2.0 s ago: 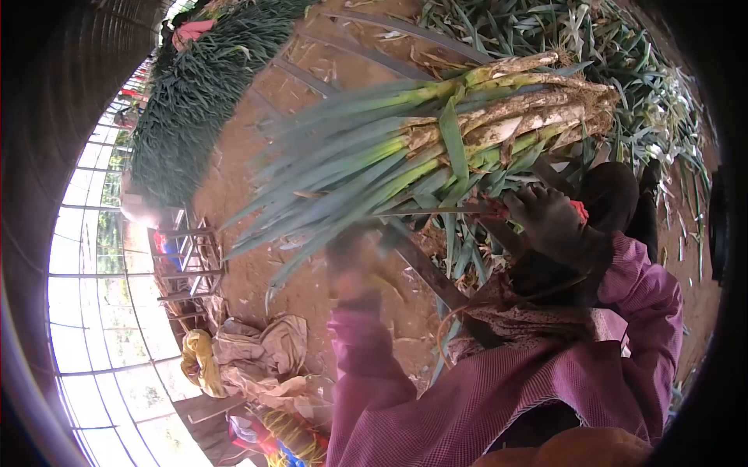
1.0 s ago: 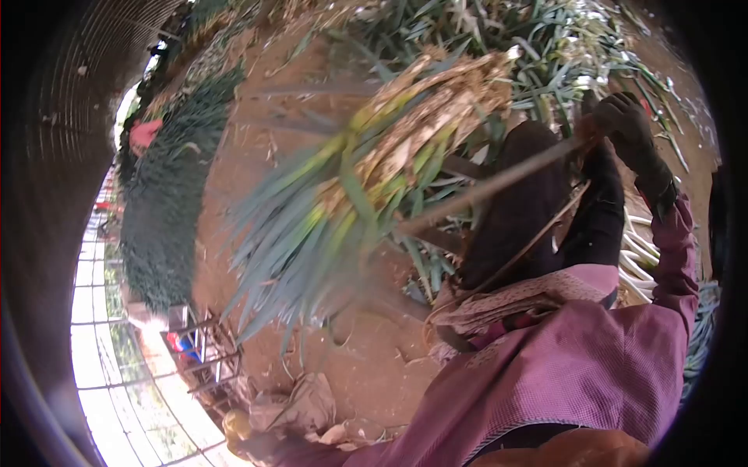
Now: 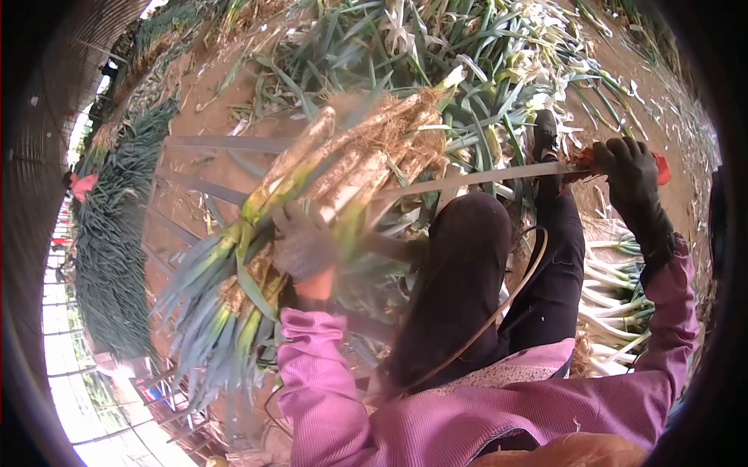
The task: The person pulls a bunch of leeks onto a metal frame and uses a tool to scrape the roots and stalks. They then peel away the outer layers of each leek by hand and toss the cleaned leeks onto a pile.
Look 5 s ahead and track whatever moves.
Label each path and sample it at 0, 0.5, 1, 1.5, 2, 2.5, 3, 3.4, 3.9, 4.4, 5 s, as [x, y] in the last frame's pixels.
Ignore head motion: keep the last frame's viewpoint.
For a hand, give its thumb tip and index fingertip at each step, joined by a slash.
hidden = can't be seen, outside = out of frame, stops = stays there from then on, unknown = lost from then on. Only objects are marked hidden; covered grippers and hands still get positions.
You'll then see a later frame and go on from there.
long knife with red handle: [503, 175] [668, 117] [593, 173] [590, 187] [630, 151] [525, 141] [237, 337] [242, 439] [309, 422] [301, 409] hidden
bunch of unpeeled leeks: [280, 233] [295, 241] stops
left hand: [315, 210]/[299, 208] [309, 210]/[287, 204] [354, 227]/[341, 223] [416, 95]/[412, 87] unknown
right hand: [612, 166]/[603, 146] [617, 173]/[616, 164] [626, 300]/[625, 295] [615, 308]/[618, 297] [620, 304]/[611, 308] [545, 344]/[544, 326] [385, 415]/[371, 403] [315, 457]/[287, 439] [348, 385]/[340, 374] [391, 366]/[385, 355] [423, 365]/[413, 353]

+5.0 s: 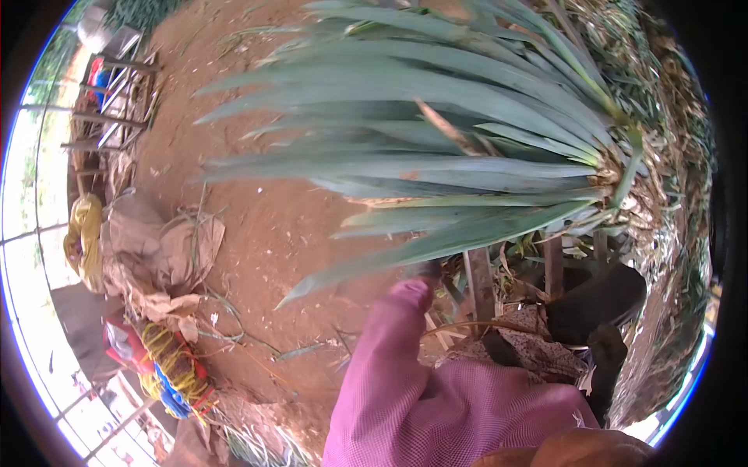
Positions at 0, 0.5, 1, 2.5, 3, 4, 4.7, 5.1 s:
air nozzle tool with hose: hidden hidden [635, 369] [637, 299] [642, 280] [621, 318] [617, 316] [617, 325]
bunch of unpeeled leeks: [526, 152] [526, 152] [526, 152] [526, 152] [589, 147] [688, 334] stops
leek leaf binding strip: [630, 166] [630, 166] [630, 166] [630, 166] [630, 166] [634, 184] [672, 189] hidden
left hand: [447, 260]/[445, 266] [418, 262]/[413, 269] [499, 297]/[490, 299] [524, 368]/[525, 359] [606, 145]/[612, 78] [607, 220]/[612, 204] [632, 228]/[632, 197] [664, 184]/[661, 158]
right hand: [595, 344]/[600, 331] [592, 337]/[592, 335] [645, 367]/[649, 363] [599, 337]/[603, 325] [639, 281]/[630, 278] [597, 360]/[593, 347] [596, 358]/[595, 331] [596, 365]/[591, 352]

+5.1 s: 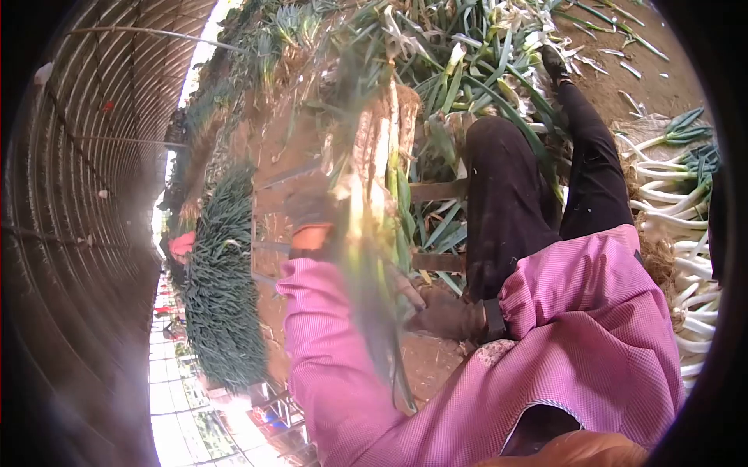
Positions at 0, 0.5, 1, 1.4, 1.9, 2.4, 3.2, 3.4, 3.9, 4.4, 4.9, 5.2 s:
air nozzle tool with hose: [404, 287] [391, 278] [410, 254] [418, 243] [409, 229] [397, 172] [436, 225] [439, 211] [429, 218] [448, 131] [473, 153] [447, 237]
single leek: hidden hidden [367, 204] [387, 222] [395, 238] [401, 233] [374, 190] [400, 236] [398, 246] [356, 155] [373, 99] [459, 186]
left hand: [333, 198]/[321, 198] [350, 258]/[343, 258] [389, 225]/[370, 210] [419, 267]/[396, 248] [435, 287]/[408, 264] [440, 291]/[406, 266] [411, 244]/[396, 232] [425, 277]/[412, 272] [424, 283]/[418, 279] [395, 193]/[390, 183] [398, 135]/[389, 120] [421, 252]/[414, 255]
right hand: [409, 328]/[416, 318] [401, 324]/[413, 314] [416, 300]/[423, 284] [420, 290]/[425, 280] [408, 267]/[412, 262] [393, 203]/[392, 208] [438, 268]/[444, 259] [439, 254]/[439, 249] [434, 257]/[437, 254] [436, 170]/[437, 164] [457, 200]/[451, 189] [440, 279]/[446, 273]

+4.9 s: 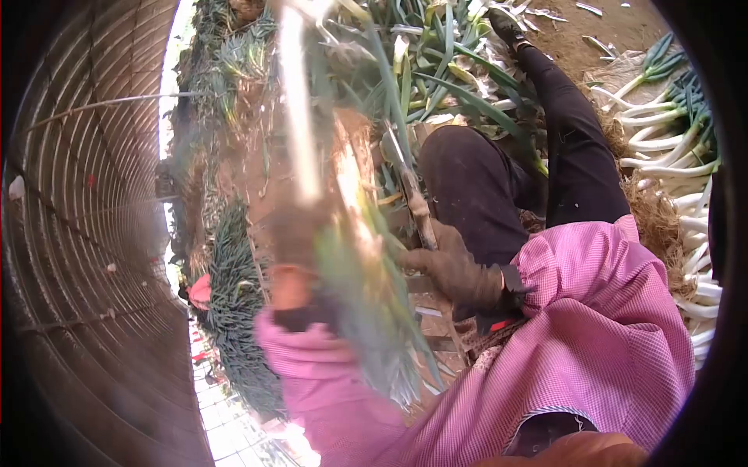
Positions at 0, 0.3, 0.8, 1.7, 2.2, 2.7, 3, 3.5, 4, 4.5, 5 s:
air nozzle tool with hose: [416, 201] [416, 279] [400, 327] [394, 330] [390, 294] [380, 282] [368, 251] [353, 228] [346, 221] [381, 296] [377, 259]
single leek: [304, 163] [429, 204] stops
single leek: hidden [377, 239] [357, 258] [357, 254] [347, 225] [354, 236] [355, 243] [358, 245] [365, 255] [309, 227] [361, 282]
left hand: [330, 211]/[316, 198] [401, 288]/[396, 290] [374, 292]/[361, 298] [388, 300]/[358, 296] [369, 259]/[335, 252] [382, 272]/[359, 272] [395, 290]/[369, 284] [404, 293]/[369, 276] [395, 290]/[375, 279] [339, 261]/[327, 249] [384, 324]/[381, 309]
right hand: [406, 261]/[400, 246] [416, 324]/[424, 312] [409, 363]/[421, 351] [414, 369]/[426, 351] [402, 333]/[413, 320] [390, 322]/[399, 311] [375, 294]/[385, 286] [357, 247]/[354, 231] [353, 245]/[344, 218] [391, 333]/[404, 315] [388, 297]/[398, 288]

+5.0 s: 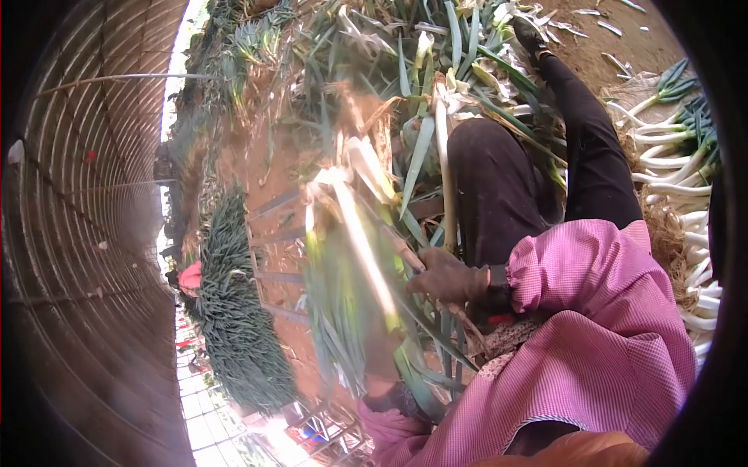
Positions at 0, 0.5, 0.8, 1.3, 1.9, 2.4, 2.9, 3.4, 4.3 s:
air nozzle tool with hose: [400, 246] [380, 226] [403, 227] [442, 219] [413, 275] [422, 286] [426, 260] [422, 275] [395, 210]
single leek: [372, 274] [365, 270] [284, 206] [339, 143] [420, 207] stops
single leek: hidden hidden hidden [379, 195] [379, 195] [379, 195] [379, 195] [387, 200] [385, 212]
left hand: [397, 320]/[392, 304] [379, 307]/[384, 290] [284, 240]/[294, 220] [351, 192]/[346, 185] [399, 272]/[393, 268] [376, 257]/[381, 251] [273, 157]/[262, 150] [397, 254]/[389, 253] [419, 278]/[404, 276]
right hand: [410, 288]/[419, 280] [389, 264]/[397, 252] [404, 268]/[395, 247] [428, 274]/[428, 259] [423, 317]/[434, 311] [429, 325]/[442, 317] [430, 306]/[436, 302] [431, 318]/[439, 313] [397, 242]/[392, 238]

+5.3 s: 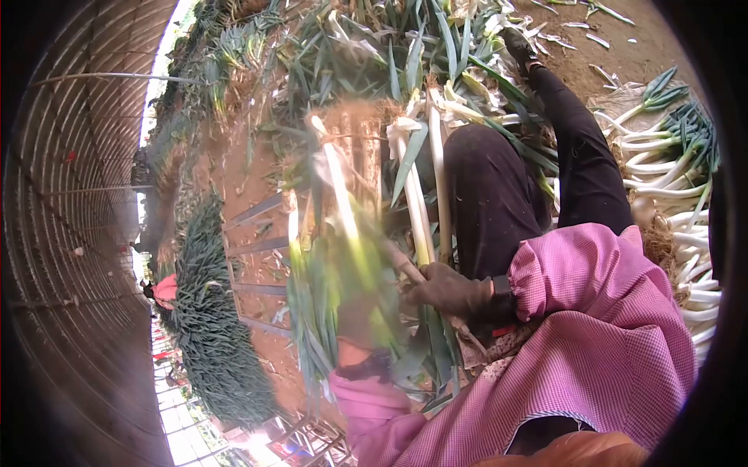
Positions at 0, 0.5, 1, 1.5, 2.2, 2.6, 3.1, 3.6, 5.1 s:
air nozzle tool with hose: [400, 260] [407, 241] [395, 229] [400, 227] [403, 250] [451, 208] [407, 265] [384, 317] [406, 291]
single leek: [348, 219] [386, 268] [392, 272] [389, 281] [396, 301] [369, 198] [430, 221] stops
single leek: hidden hidden hidden hidden hidden hidden [335, 218] [331, 235] [360, 212]
left hand: [381, 288]/[368, 279] [418, 329]/[408, 321] [425, 350]/[417, 347] [421, 360]/[415, 359] [418, 381]/[428, 378] [419, 322]/[418, 309] [384, 288]/[371, 285] [344, 279]/[318, 282] [379, 270]/[367, 267]
right hand: [407, 294]/[413, 292] [409, 285]/[413, 285] [398, 270]/[404, 267] [407, 276]/[416, 268] [414, 292]/[412, 289] [437, 262]/[436, 252] [410, 315]/[415, 309] [389, 355]/[403, 346] [404, 329]/[412, 320]

